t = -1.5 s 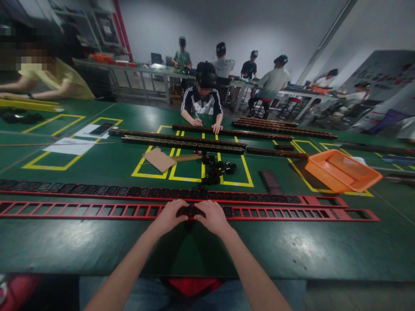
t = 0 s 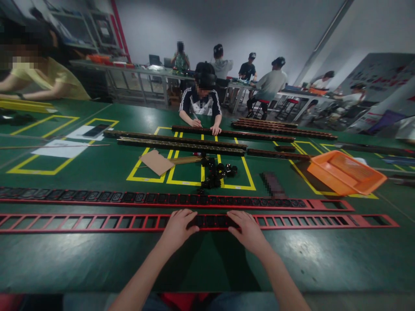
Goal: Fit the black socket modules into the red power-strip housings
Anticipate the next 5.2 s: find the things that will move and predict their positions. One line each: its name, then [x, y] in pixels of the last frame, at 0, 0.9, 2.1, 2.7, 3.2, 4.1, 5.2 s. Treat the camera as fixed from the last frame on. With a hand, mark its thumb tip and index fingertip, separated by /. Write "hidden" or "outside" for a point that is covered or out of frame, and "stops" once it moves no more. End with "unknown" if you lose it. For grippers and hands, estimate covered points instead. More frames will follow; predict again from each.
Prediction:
black socket module: hidden hidden hidden hidden [188, 183] [176, 199] [174, 207]
left hand: [197, 227]/[199, 213] [195, 227]/[199, 216] [216, 165]/[215, 160] [206, 171]/[209, 169] [193, 182]/[193, 171] [184, 205]/[177, 192] [179, 209]/[175, 198]
right hand: [231, 226]/[226, 214] [201, 224]/[197, 215] stops

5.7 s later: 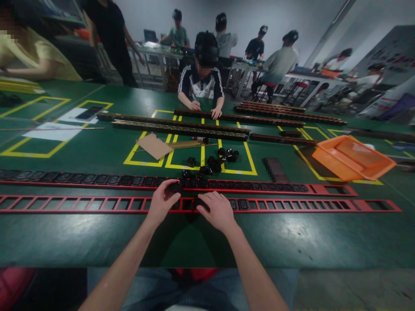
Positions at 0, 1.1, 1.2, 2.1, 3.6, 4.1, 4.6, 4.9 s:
black socket module: [172, 189] [187, 202] stops
left hand: [179, 193]/[177, 182] [190, 208]/[193, 194] [190, 208]/[194, 195] [188, 208]/[194, 196] [182, 206]/[187, 199] stops
right hand: [199, 206]/[198, 196] [198, 205]/[199, 196] [199, 206]/[199, 196] [195, 209]/[198, 198] [189, 209]/[189, 197] stops

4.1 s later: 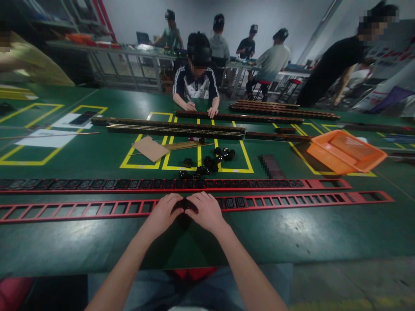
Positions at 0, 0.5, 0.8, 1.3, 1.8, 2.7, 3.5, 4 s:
long red power-strip housing: [182, 206] [182, 206] [182, 206] [188, 206] [205, 203] stops
black socket module: [184, 205] [184, 204] [185, 204] [188, 204] [205, 202] stops
left hand: [180, 208]/[184, 200] [181, 209]/[183, 202] [181, 208]/[184, 201] [185, 209]/[188, 200] [203, 207]/[204, 199] [202, 207]/[205, 199] [187, 173]/[182, 172] [176, 178]/[182, 174]
right hand: [187, 210]/[187, 200] [187, 210]/[188, 201] [187, 210]/[187, 200] [190, 210]/[190, 199] [207, 207]/[206, 197] stops

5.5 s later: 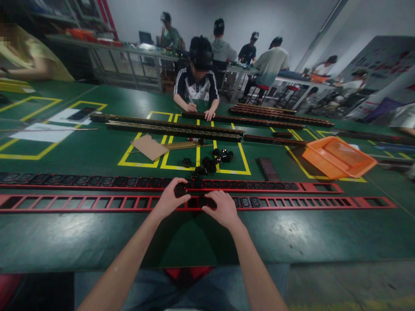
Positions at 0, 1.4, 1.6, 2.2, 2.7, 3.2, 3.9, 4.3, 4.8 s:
black socket module: [180, 189] [186, 195] [188, 196] [191, 200] stops
left hand: [189, 195]/[187, 184] [192, 201]/[194, 184] [194, 203]/[196, 189] [198, 208]/[200, 194] stops

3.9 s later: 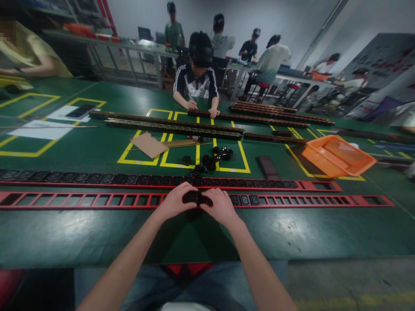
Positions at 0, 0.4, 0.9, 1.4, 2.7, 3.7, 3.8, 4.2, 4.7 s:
left hand: [197, 205]/[199, 192] [197, 204]/[199, 192] [197, 205]/[199, 192] [197, 204]/[199, 192] [190, 205]/[192, 191] [189, 205]/[190, 195] stops
right hand: [203, 204]/[201, 195] [202, 204]/[201, 194] [200, 204]/[200, 195] [199, 204]/[200, 195] [196, 204]/[192, 193] [194, 204]/[193, 194] stops

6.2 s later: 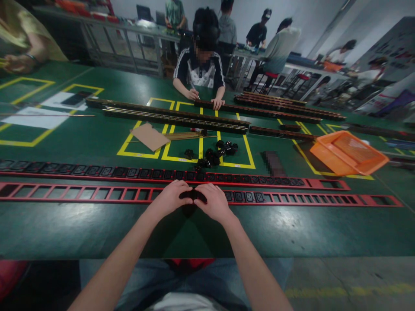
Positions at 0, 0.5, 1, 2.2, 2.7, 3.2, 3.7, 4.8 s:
long red power-strip housing: [205, 197] [205, 197] [205, 197] [205, 197] [205, 197] [205, 197] [205, 197] [217, 195]
black socket module: [193, 195] [193, 195] [192, 195] [193, 196] [193, 196] [193, 196] [193, 196] [206, 194]
black socket module: [189, 154] [189, 154] [189, 154] [189, 154] [188, 153] [178, 182] [176, 187] [189, 187]
left hand: [193, 200]/[194, 191] [192, 201]/[193, 191] [193, 201]/[194, 191] [191, 157]/[194, 141] [190, 159]/[192, 151] [182, 188]/[184, 175] [182, 193]/[180, 180] [195, 192]/[195, 181]
right hand: [197, 200]/[194, 192] [197, 200]/[195, 192] [195, 200]/[193, 191] [192, 201]/[195, 192] [191, 201]/[195, 191] [193, 200]/[195, 191] [191, 201]/[192, 192] [203, 199]/[205, 189]

